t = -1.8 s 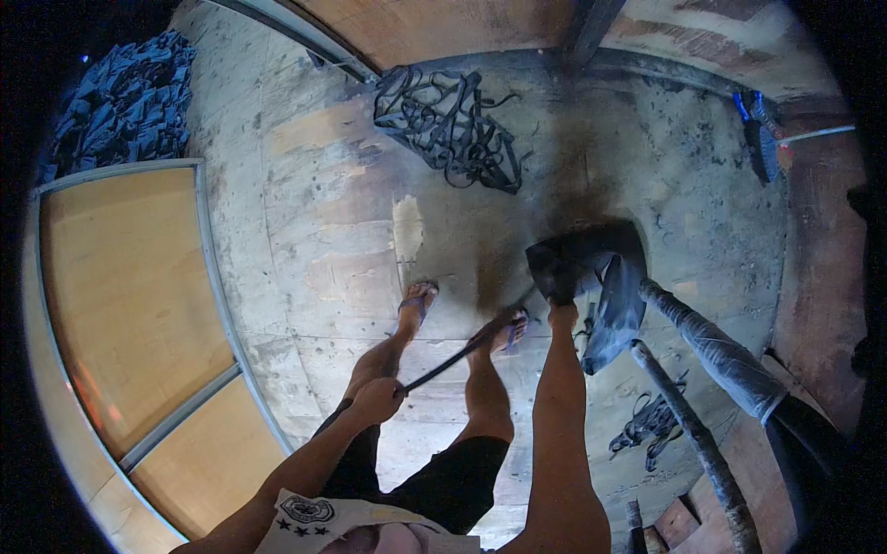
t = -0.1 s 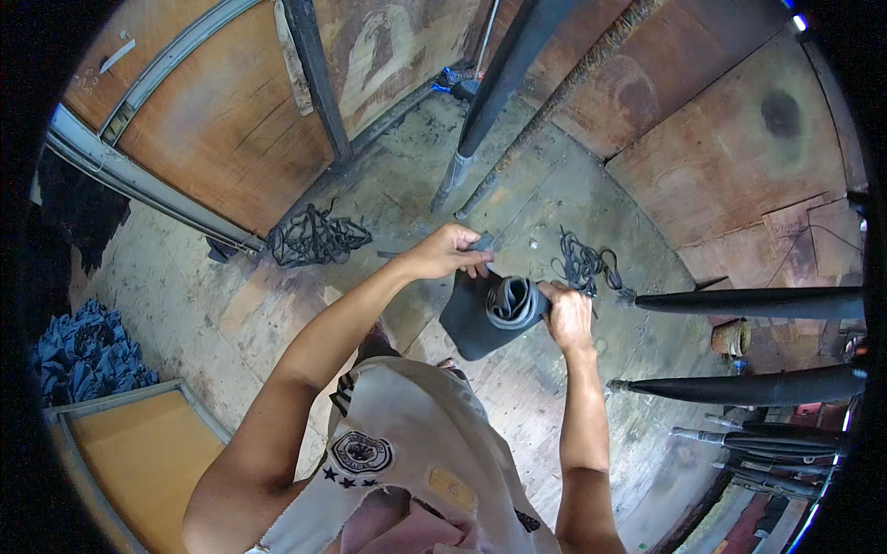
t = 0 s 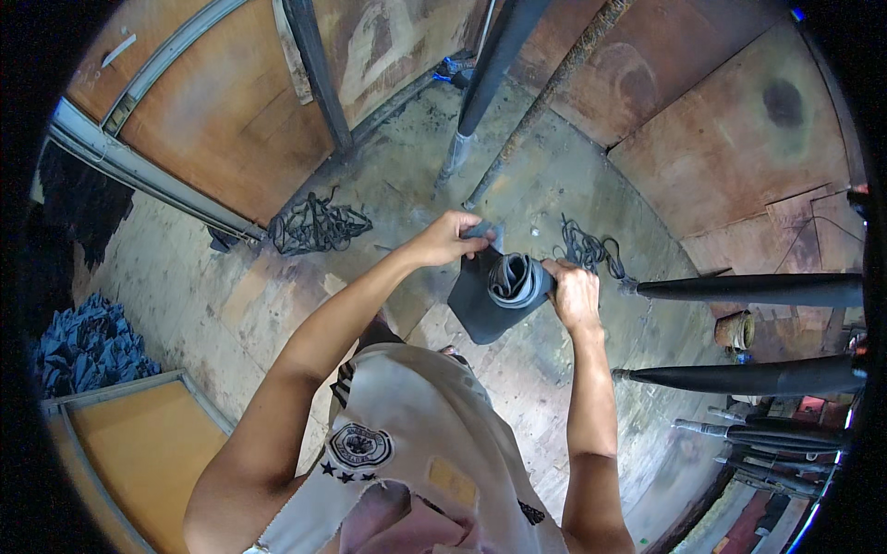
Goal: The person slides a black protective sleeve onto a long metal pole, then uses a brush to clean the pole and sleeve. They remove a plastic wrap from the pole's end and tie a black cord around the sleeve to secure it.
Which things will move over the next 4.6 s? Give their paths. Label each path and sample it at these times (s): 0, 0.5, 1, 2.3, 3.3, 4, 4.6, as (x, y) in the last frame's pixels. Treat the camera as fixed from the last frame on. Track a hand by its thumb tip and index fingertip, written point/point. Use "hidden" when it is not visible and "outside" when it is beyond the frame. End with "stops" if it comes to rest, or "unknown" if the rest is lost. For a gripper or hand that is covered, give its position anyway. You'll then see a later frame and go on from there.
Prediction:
black rubber sleeve: (493, 301) (524, 322) (501, 320) (492, 290) (543, 277) (612, 325) (644, 196)
bluish plastic wrap strip: (488, 234) (539, 268) (520, 284) (369, 152) (428, 221) stops
black rubber strap: (387, 249) (465, 279) hidden (284, 140) hidden (396, 209) (396, 209)
left hand: (487, 245)/(494, 240) (527, 285)/(547, 280) (536, 285)/(514, 260) (216, 125)/(229, 120) (272, 174)/(270, 168) (387, 188)/(383, 175) (356, 280)/(345, 280)
right hand: (553, 285)/(544, 268) (583, 300)/(574, 285) (551, 298)/(544, 269) (541, 280)/(539, 260) (600, 292)/(611, 279) (653, 353)/(648, 360) (707, 183)/(708, 188)

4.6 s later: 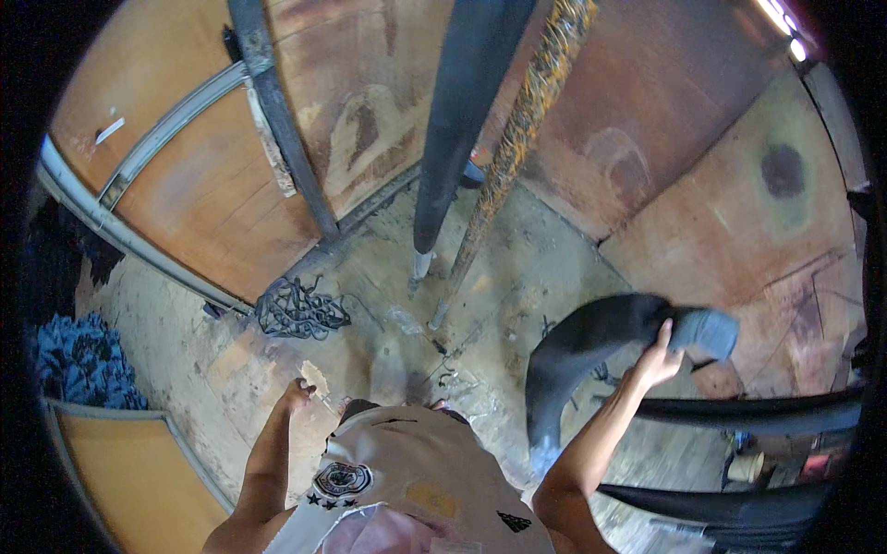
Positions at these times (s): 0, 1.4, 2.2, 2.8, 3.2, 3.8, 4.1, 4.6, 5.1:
rusty metal pole: (516, 138) (593, 116) (616, 109) (598, 74) (606, 64) (608, 95) (595, 97) (591, 90) (561, 102)
pole covered in black sleeve: (460, 97) (486, 48) outside outside outside outside (439, 10) (434, 57) (398, 84)
left hand: (315, 384)/(308, 380) (461, 122)/(442, 100) (442, 82)/(393, 0) unknown
right hand: (670, 319)/(673, 321) (516, 171)/(548, 170) (540, 173)/(556, 166) (541, 153)/(541, 154) (552, 155)/(557, 145) (536, 182)/(548, 168) (530, 177)/(540, 165) (560, 160)/(559, 160) (571, 157)/(566, 153)

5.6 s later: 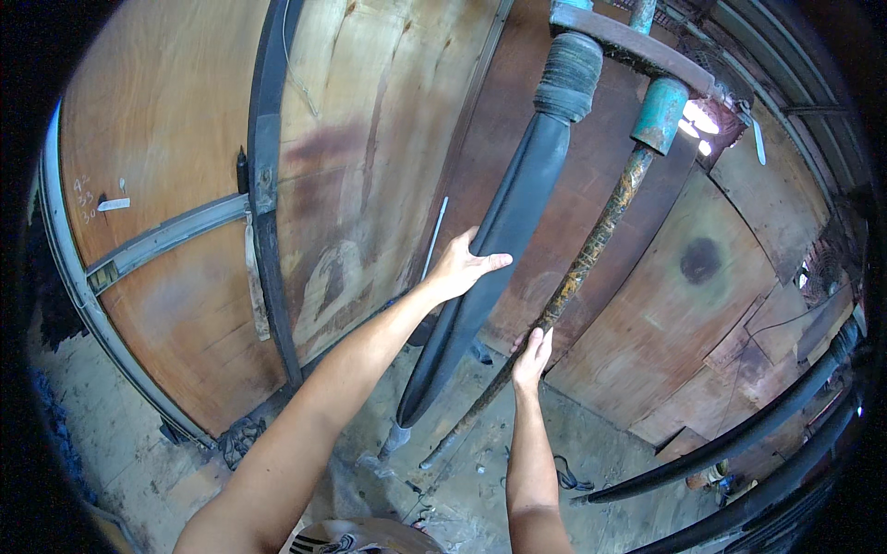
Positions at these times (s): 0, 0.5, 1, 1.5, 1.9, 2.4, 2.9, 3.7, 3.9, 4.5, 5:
rusty metal pole: (577, 274) (579, 288) (572, 295) (375, 417) (375, 417) (375, 417) (375, 417) (375, 417) (375, 417) (592, 317) (595, 354)
pole covered in black sleeve: (504, 235) (486, 237) (483, 257) (513, 272) (525, 285) (503, 292) (460, 332) (501, 269) (504, 261) (490, 257) (488, 268)
left hand: (508, 259)/(495, 239) (495, 244)/(490, 243) (502, 259)/(489, 242) (510, 306)/(471, 258) (515, 312)/(513, 295) (490, 308)/(493, 300) (475, 287)/(477, 283) (503, 295)/(456, 254) (483, 283)/(480, 274) (463, 271)/(468, 266) (462, 275)/(468, 271)
right hand: (539, 327)/(531, 328) (544, 344)/(535, 352) (554, 334)/(545, 335) (501, 349)/(514, 331) (522, 342)/(509, 338) (512, 335)/(503, 331) (481, 345)/(493, 329) outside outside (496, 392)/(512, 379) (489, 383)/(497, 381)

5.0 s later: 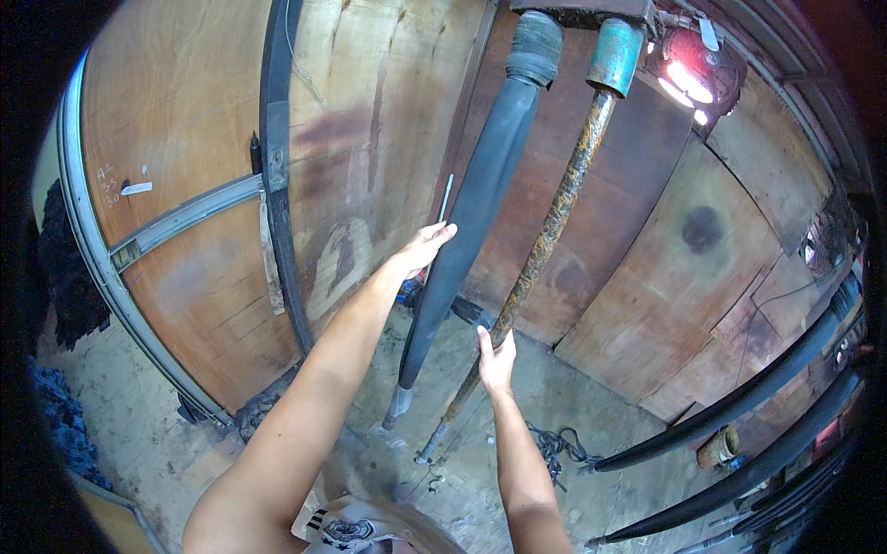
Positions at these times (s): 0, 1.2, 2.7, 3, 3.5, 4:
rusty metal pole: (541, 252) (526, 353) (478, 322) (494, 291) (544, 245) (553, 236)
pole covered in black sleeve: (471, 215) (436, 302) (421, 306) (444, 262) (477, 217) (482, 209)
right hand: (481, 327)/(489, 327) (498, 329)/(499, 330) (496, 308)/(499, 318) (496, 313)/(498, 319) stops

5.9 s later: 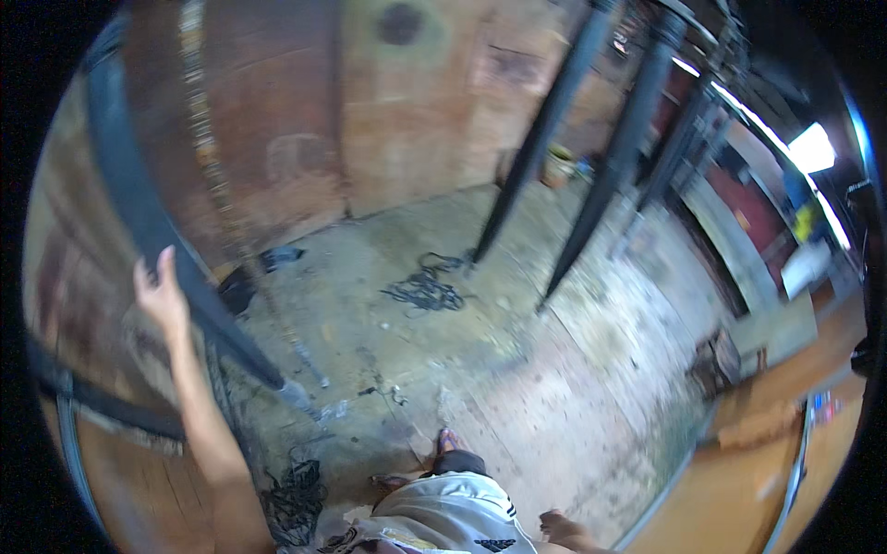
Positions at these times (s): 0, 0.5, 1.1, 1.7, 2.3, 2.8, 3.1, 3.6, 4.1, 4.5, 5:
pole covered in black sleeve: (155, 235) hidden hidden hidden hidden (342, 366) (342, 366) (342, 366) (342, 366) (161, 216) (154, 171)
wooden-handled paintbrush: hidden hidden hidden hidden hidden hidden (682, 422) (518, 490) (401, 325) (324, 50) outside
right hand: (534, 510)/(535, 514) (527, 541)/(530, 543) (633, 526)/(633, 526) (741, 475)/(744, 477) (799, 447)/(805, 440) (756, 431)/(756, 430) (686, 435)/(683, 437) (561, 493)/(546, 480) (447, 346)/(437, 335) (358, 103)/(360, 81) outside

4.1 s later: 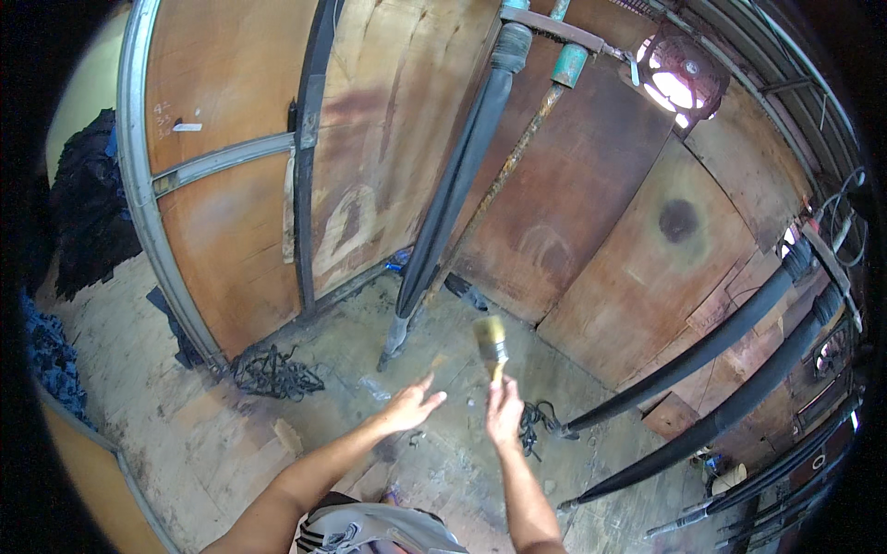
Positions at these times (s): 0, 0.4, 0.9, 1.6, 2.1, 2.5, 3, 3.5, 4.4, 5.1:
pole covered in black sleeve: (455, 180) (461, 162) (474, 144) (483, 142) (476, 146) (472, 148) (470, 146) stops
wooden-handled paintbrush: (492, 346) (591, 174) (604, 72) (621, 77) (622, 64) (609, 73) (634, 61) (614, 81) (547, 67) (545, 40)
left hand: (442, 396)/(426, 372) (451, 219)/(427, 182) (475, 169)/(459, 141) (478, 163)/(470, 141) (471, 165)/(464, 144) (468, 168)/(462, 146) stops
right hand: (496, 385)/(499, 379) (586, 215)/(596, 205) (604, 110)/(613, 99) (616, 108)/(624, 102) (618, 100)/(628, 94) (609, 98)/(618, 94) (619, 97)/(630, 96) (599, 108)/(611, 108) (535, 86)/(549, 86) (536, 75)/(549, 68)

